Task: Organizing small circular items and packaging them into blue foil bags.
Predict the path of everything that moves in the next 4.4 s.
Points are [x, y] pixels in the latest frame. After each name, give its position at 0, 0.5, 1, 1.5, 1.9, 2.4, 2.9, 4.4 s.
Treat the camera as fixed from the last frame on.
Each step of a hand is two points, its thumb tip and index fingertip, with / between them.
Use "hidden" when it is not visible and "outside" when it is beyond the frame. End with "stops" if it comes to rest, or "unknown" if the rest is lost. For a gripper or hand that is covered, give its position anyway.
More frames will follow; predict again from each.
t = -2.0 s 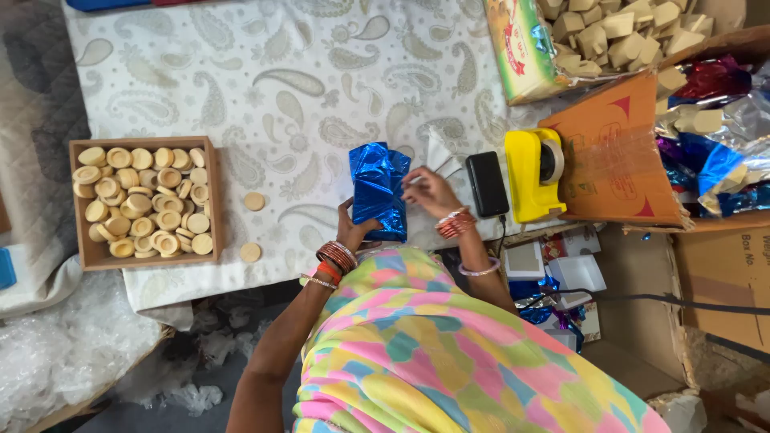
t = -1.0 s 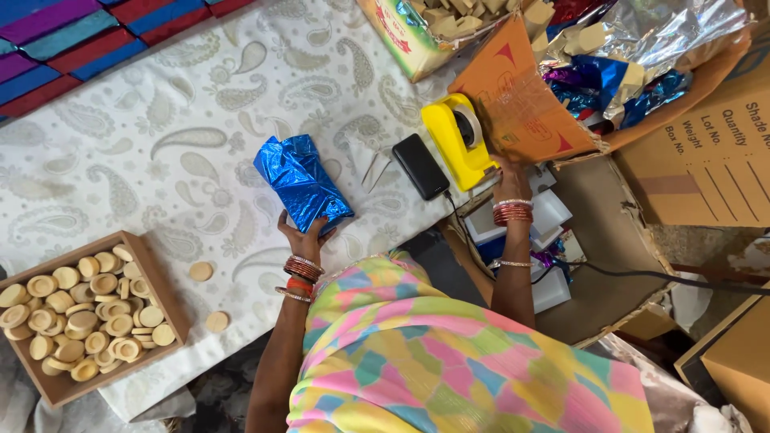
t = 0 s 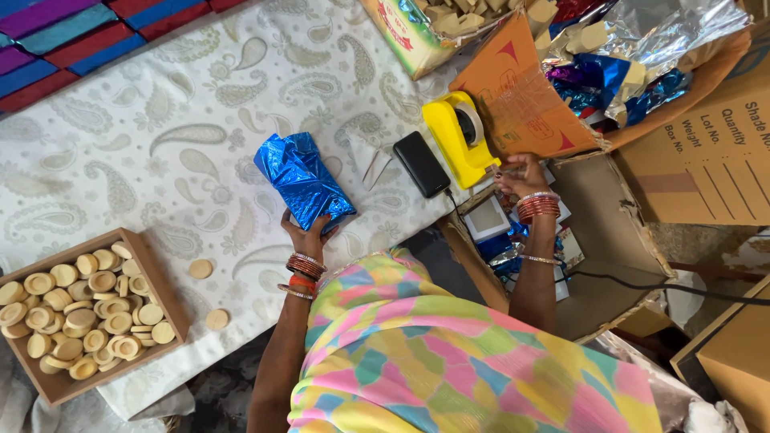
right hand: [497, 176]/[504, 160] [494, 179]/[504, 169] [489, 179]/[502, 166] [433, 211]/[435, 201] [345, 217]/[341, 214] [337, 213]/[332, 209] [334, 211]/[331, 209] [322, 218]/[329, 176]

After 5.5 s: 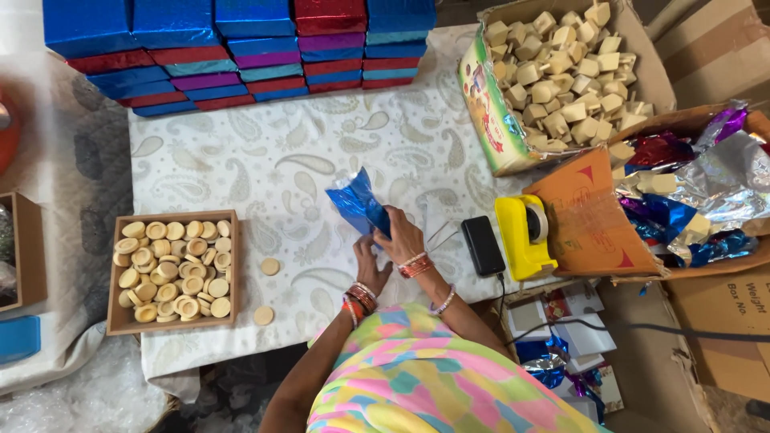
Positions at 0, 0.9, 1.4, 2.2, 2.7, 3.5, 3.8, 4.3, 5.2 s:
blue foil-wrapped box: [363, 208] [389, 238] [386, 234] [391, 224] [391, 227] [391, 225] [397, 226] [398, 226] [392, 224]
left hand: [391, 263]/[374, 233] [384, 258]/[366, 229] [383, 254]/[372, 227] [376, 248]/[366, 232] [378, 250]/[378, 227] [376, 246]/[374, 227] [379, 247]/[386, 234] [373, 246]/[392, 236] [381, 246]/[391, 240]
right hand: [374, 229]/[387, 205] [402, 262]/[407, 219] [420, 238]/[414, 235] [401, 258]/[417, 222] [396, 257]/[424, 209] [389, 248]/[394, 244] [399, 252]/[400, 240] [405, 256]/[426, 221] [388, 259]/[396, 224]

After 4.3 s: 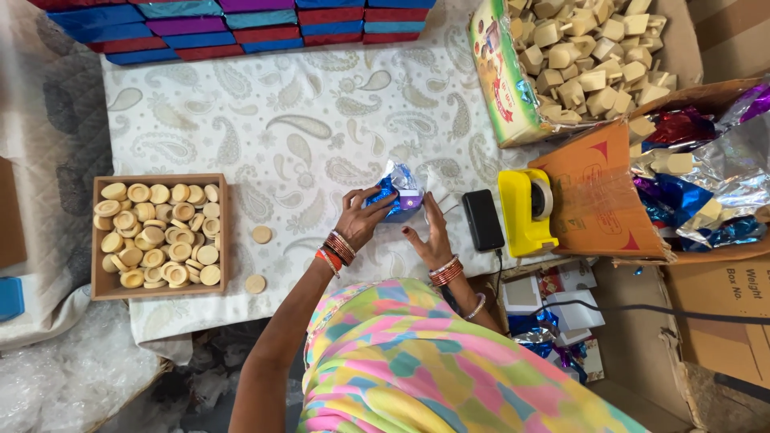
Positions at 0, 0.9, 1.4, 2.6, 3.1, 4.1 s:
right hand: [403, 230]/[427, 193] [385, 232]/[395, 196] [388, 232]/[400, 195] [417, 197]/[417, 186] [392, 212]/[393, 203] [396, 193]/[390, 183]

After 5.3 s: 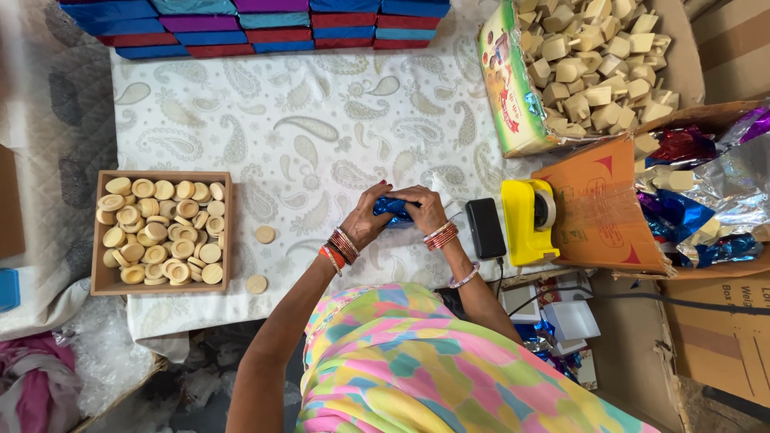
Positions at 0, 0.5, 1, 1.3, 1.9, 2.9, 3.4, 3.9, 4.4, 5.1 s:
left hand: [387, 220]/[389, 217] [387, 221]/[385, 218] [386, 219]/[386, 216] [390, 219]/[393, 215] [383, 216]/[387, 191] [386, 218]/[393, 205] [390, 221]/[385, 210] [395, 222]/[389, 212] [396, 224]/[383, 184] [383, 225]/[366, 192]
right hand: [403, 204]/[390, 193] [402, 202]/[388, 198] [396, 206]/[393, 183] [395, 204]/[393, 190] [408, 211]/[394, 204] [402, 217]/[405, 209] [399, 206]/[402, 203] [399, 199]/[399, 194] [398, 195]/[397, 191] [396, 206]/[401, 204]

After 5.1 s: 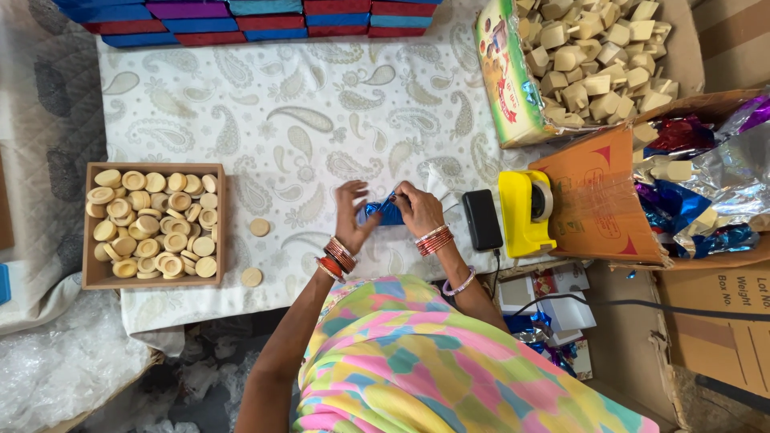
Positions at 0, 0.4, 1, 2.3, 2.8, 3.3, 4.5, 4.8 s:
blue foil-wrapped box: [385, 212] [382, 222] [376, 208] [376, 212] [367, 205] [367, 194] stops
left hand: [380, 216]/[363, 182] [369, 206]/[361, 217] [371, 214]/[355, 197] [377, 238]/[352, 204] [369, 229]/[347, 199] [372, 217]/[346, 195] stops
right hand: [394, 196]/[399, 194] [390, 219]/[397, 217] [386, 222]/[390, 219] [382, 224]/[381, 218] [498, 217]/[497, 210] [552, 248]/[555, 229] [548, 229]/[545, 225] [545, 231]/[547, 224]

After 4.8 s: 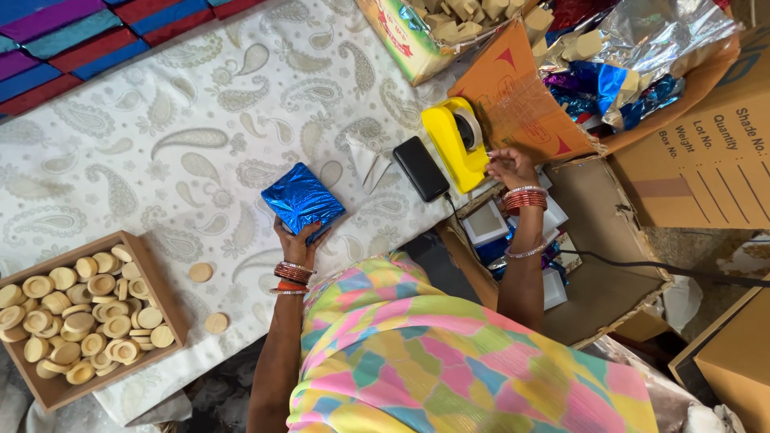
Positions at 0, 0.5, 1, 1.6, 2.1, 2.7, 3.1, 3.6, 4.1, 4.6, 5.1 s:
left hand: [316, 225]/[284, 209] [314, 226]/[282, 210] [314, 227]/[281, 212] [317, 228]/[283, 213] [324, 228]/[289, 214] [325, 226]/[288, 211] [325, 224]/[286, 210] [324, 223]/[287, 209] [332, 224]/[284, 208] stops
right hand: [490, 162]/[490, 154] [499, 177]/[507, 162] [490, 181]/[498, 172] [491, 175]/[498, 169] [485, 190]/[494, 182] [355, 216]/[350, 207] [330, 213]/[327, 214] [327, 215]/[325, 210] [329, 219]/[328, 216] [326, 221]/[333, 186] [325, 218]/[333, 187]

